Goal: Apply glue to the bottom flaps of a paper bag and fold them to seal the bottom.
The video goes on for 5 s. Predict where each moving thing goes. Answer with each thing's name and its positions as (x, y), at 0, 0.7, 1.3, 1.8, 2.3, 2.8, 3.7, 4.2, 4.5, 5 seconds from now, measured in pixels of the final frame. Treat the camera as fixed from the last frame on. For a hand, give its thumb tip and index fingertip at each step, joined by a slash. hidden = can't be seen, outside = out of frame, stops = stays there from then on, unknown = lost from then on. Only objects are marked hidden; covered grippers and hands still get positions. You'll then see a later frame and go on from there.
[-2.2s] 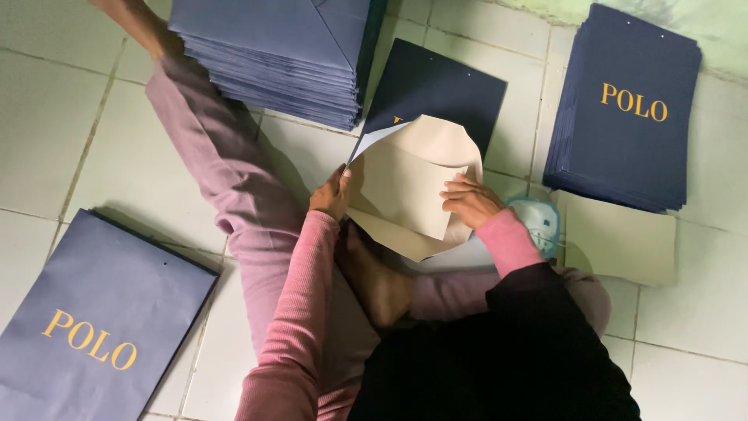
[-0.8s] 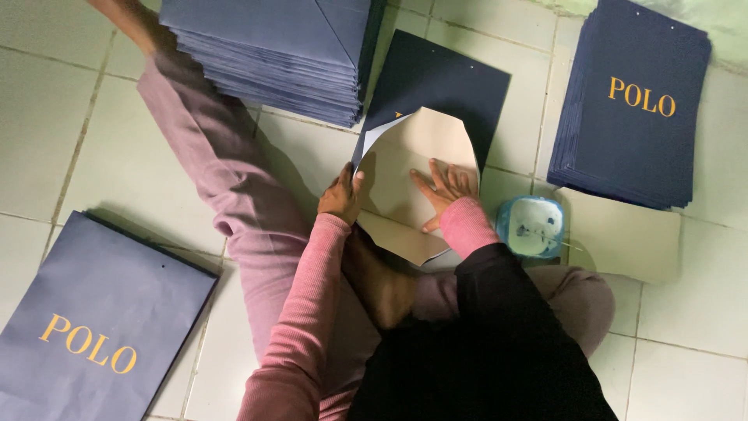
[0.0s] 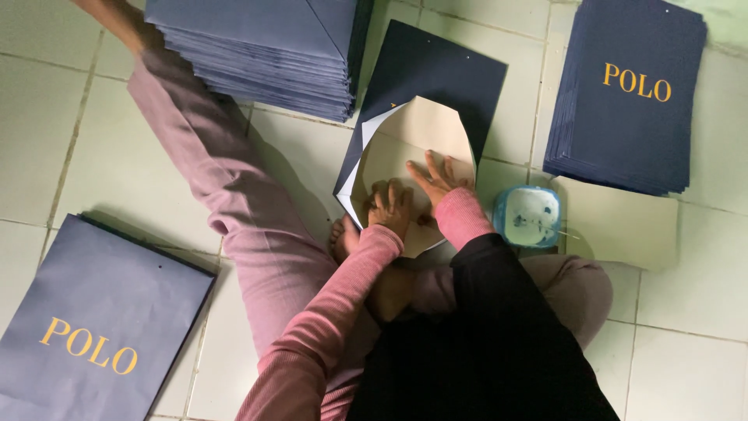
thin glue applicator stick: (565, 233) (561, 233) (541, 220) (524, 191) (459, 170) (477, 193) (514, 183) (419, 152) (402, 194) (547, 196)
left hand: (405, 218)/(408, 193) (405, 219)/(407, 190) (407, 217)/(411, 189) (411, 213)/(407, 196) (414, 206)/(412, 204) (413, 210)/(411, 202) (417, 229)/(411, 214) (416, 223)/(411, 212) stops
right hand: (444, 211)/(408, 167) (560, 211)/(566, 199) (541, 218)/(539, 214) (542, 188)/(540, 185) (459, 166)/(458, 166) (487, 193)/(482, 192) (537, 180)/(532, 174) (425, 147)/(419, 147) (405, 192)/(398, 191) (559, 189)/(556, 186)

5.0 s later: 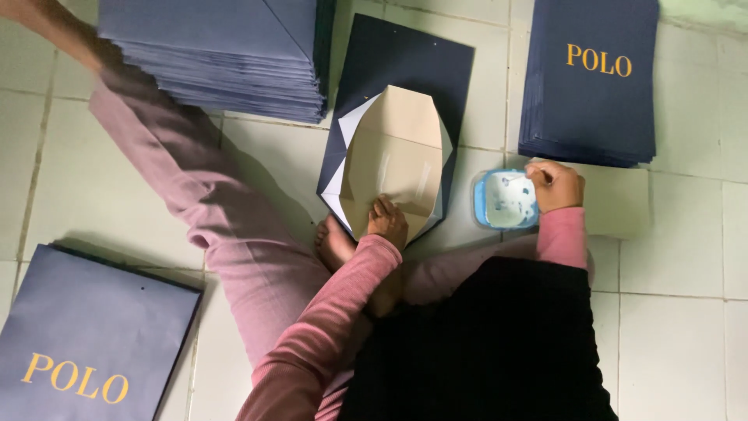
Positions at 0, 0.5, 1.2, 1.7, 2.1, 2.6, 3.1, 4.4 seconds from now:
beige cardboard insert: (395, 173) (395, 173) (376, 177) (374, 179) (391, 173) (385, 170) (387, 171) (398, 169)
thin glue applicator stick: (520, 175) (528, 172) (363, 133) (366, 162) (527, 172) (539, 216) stops
left hand: (396, 212)/(388, 202) (396, 213)/(389, 204) (400, 216)/(391, 205) (398, 216)/(391, 206) (393, 215)/(387, 202) (396, 219)/(392, 209) (395, 218)/(392, 219) (391, 225)/(395, 210)
right hand: (531, 168)/(528, 164) (544, 168)/(538, 161) (367, 131)/(362, 131) (373, 158)/(366, 154) (539, 165)/(540, 160) (414, 178)/(416, 155) (415, 174)/(415, 153) (444, 179)/(464, 133)

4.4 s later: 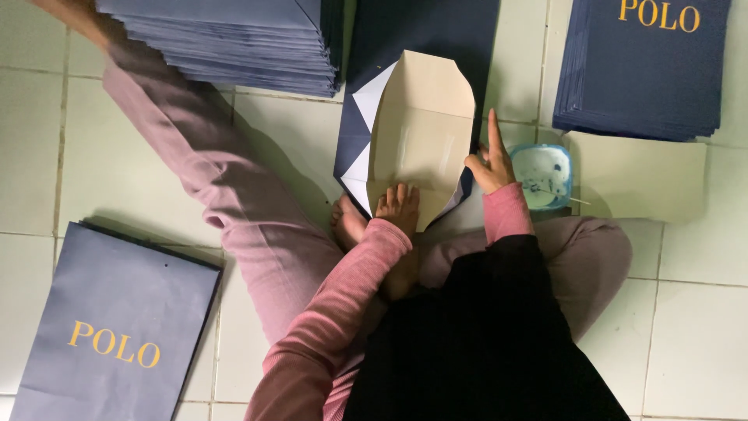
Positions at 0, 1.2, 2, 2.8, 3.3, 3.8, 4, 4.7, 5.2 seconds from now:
navy POLO paper bag: (421, 96) (416, 96) (414, 97) (422, 103) (426, 106) (429, 110) (429, 108) (426, 89) (425, 91)
thin glue applicator stick: (574, 199) (574, 199) (574, 199) (569, 193) (539, 184) (544, 191) (563, 176) (404, 98) (382, 109)
left hand: (411, 207)/(415, 191) (413, 200)/(415, 186) (357, 162)/(354, 132) (375, 174)/(367, 147) (380, 183)/(371, 152) (379, 181)/(378, 157) (381, 170)/(374, 160) (381, 154)/(371, 124) (381, 154)/(370, 124)
right hand: (469, 160)/(494, 108) (460, 159)/(483, 111) (428, 161)/(434, 133) (573, 193)/(569, 185) (547, 186)/(539, 184) (547, 196)/(542, 192) (576, 182)/(571, 173) (419, 111)/(416, 104) (399, 125)/(395, 119)

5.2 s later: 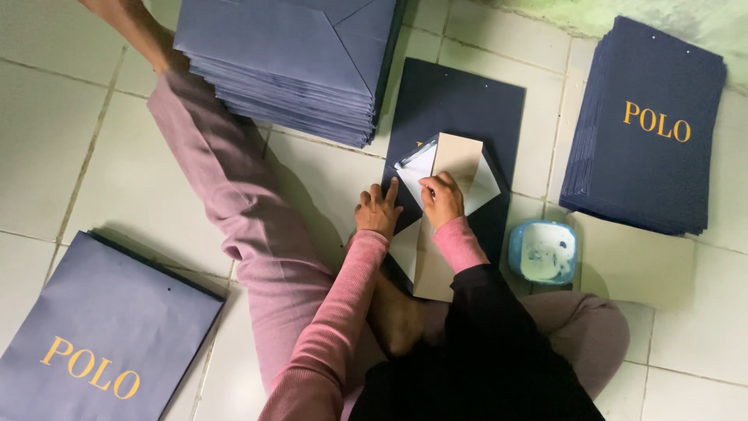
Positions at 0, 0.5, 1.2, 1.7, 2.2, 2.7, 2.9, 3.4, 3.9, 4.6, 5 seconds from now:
navy POLO paper bag: (451, 159) (451, 157) (451, 157) (446, 159) (451, 153) (450, 163) (453, 165) (452, 180) stops
thin glue applicator stick: (413, 172) (431, 159) (427, 161) (450, 149) (432, 156) (464, 153) (482, 161) (597, 271) (559, 263) (473, 179) (482, 176)
left hand: (401, 210)/(394, 180) (401, 210)/(395, 180) (401, 209)/(394, 180) (400, 209)/(393, 180) (400, 209)/(394, 180) (401, 209)/(394, 179) (401, 209)/(394, 181) (402, 204)/(397, 158) (401, 206)/(395, 167) stops
right hand: (424, 186)/(420, 180) (441, 174)/(439, 170) (437, 176)/(433, 174) (457, 159)/(456, 157) (442, 169)/(441, 165) (469, 166)/(468, 162) (483, 174)/(483, 169) (604, 280)/(601, 269) (560, 263)/(557, 259) (477, 193)/(476, 184) (477, 187)/(477, 182)

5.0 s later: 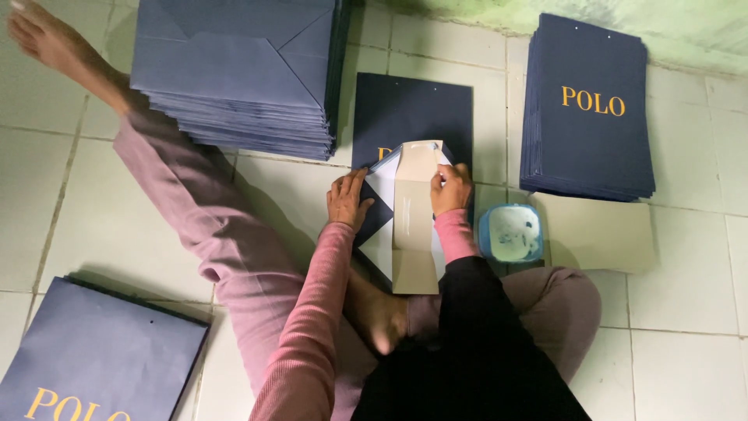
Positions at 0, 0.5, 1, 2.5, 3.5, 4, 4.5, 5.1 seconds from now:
thin glue applicator stick: (438, 159) (445, 156) (419, 158) (519, 232) (473, 173) (474, 182) (471, 168) (465, 163)
right hand: (438, 173)/(438, 168) (449, 169)/(448, 164) (424, 170)/(423, 163) (524, 231)/(520, 228) (489, 179)/(483, 174) (489, 185)/(484, 184) (478, 163)/(472, 161) (483, 164)/(478, 162)

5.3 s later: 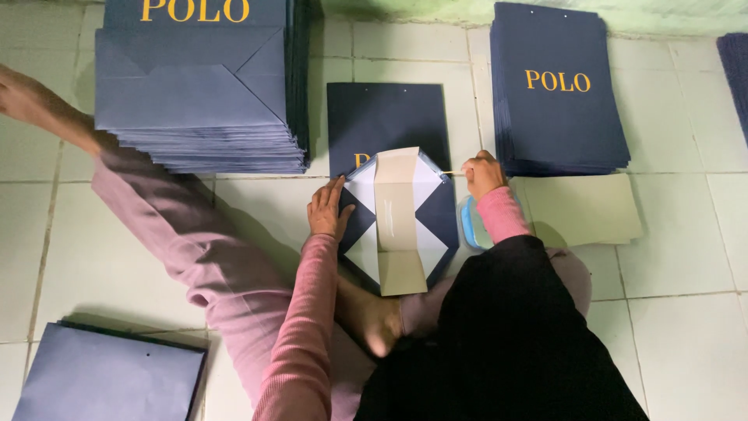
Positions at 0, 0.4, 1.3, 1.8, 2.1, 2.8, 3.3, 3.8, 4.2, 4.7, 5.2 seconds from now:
thin glue applicator stick: (455, 173) (453, 169) (447, 162) (434, 148) (452, 168) (527, 211) (528, 239) stops
left hand: (352, 208)/(343, 178) (353, 208)/(343, 179) (353, 209)/(343, 179) (354, 209)/(343, 179) (354, 208)/(344, 179) (354, 208)/(349, 191) (354, 208)/(353, 197) (378, 219)/(378, 206) (362, 214)/(338, 190) (354, 229)/(318, 190) (351, 226)/(319, 192)
right hand: (467, 170)/(463, 170) (466, 166)/(463, 166) (466, 157)/(460, 159) (451, 146)/(446, 146) (467, 163)/(464, 165) (534, 211)/(534, 208) (417, 206)/(428, 181) (390, 217)/(376, 193) (386, 219)/(368, 201) (348, 204)/(320, 190) (353, 213)/(329, 197)

